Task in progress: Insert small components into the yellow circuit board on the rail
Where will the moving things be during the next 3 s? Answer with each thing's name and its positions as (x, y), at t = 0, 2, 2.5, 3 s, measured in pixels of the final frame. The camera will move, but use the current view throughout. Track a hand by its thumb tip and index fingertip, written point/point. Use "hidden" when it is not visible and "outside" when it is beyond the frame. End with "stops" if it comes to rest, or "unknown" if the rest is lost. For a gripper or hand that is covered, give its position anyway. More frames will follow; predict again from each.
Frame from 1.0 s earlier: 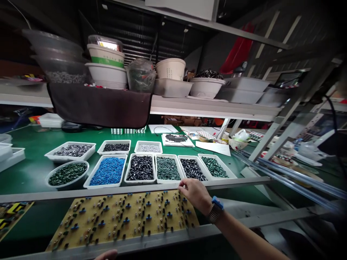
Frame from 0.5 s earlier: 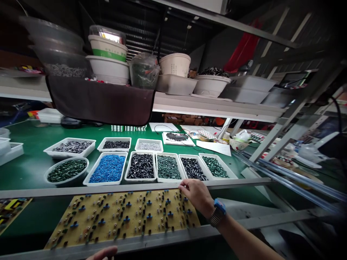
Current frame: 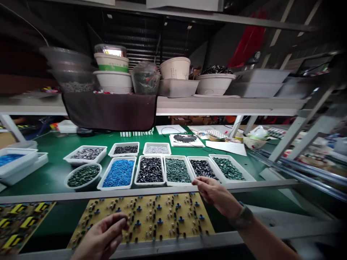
right hand: (193, 182)/(193, 187) (195, 200)/(194, 204) (195, 203)/(192, 206) (197, 213)/(194, 210)

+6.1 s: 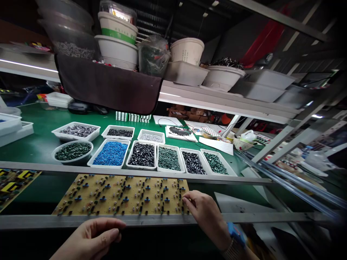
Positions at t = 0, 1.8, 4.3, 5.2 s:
right hand: (185, 196)/(183, 202) (185, 212)/(180, 209) unknown

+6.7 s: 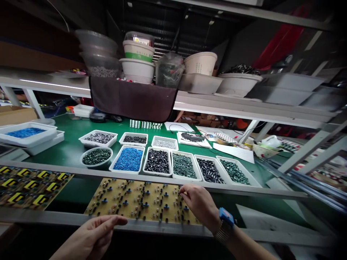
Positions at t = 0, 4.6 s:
left hand: (117, 218)/(124, 222) (119, 201)/(122, 202)

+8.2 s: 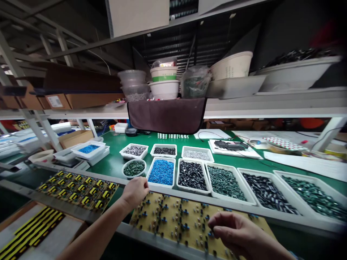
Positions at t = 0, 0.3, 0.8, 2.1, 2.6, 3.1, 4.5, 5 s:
small dark capacitor: (209, 227) (210, 217) (204, 212) hidden hidden hidden hidden hidden
left hand: (148, 188)/(147, 190) (151, 186)/(155, 192) (142, 216)/(145, 214) (144, 197)/(143, 200) (144, 198)/(146, 199) (144, 199)/(148, 201) (148, 255)/outside (139, 227)/(141, 225)
right hand: (212, 228)/(208, 227) (210, 219)/(210, 219) (208, 213)/(206, 215) unknown

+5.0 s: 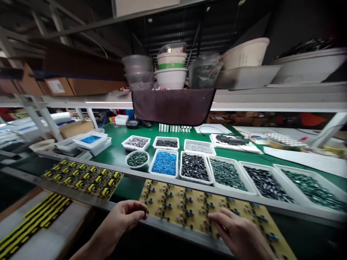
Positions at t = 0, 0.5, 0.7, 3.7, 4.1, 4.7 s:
small dark capacitor: (147, 212) (145, 194) (146, 194) hidden hidden hidden
left hand: (145, 211)/(145, 209) (143, 196)/(146, 198) (144, 196)/(146, 198) unknown
right hand: (211, 221)/(206, 222) (215, 222)/(210, 218) (216, 221)/(212, 220) outside outside/(240, 259) (188, 259)/(186, 230)

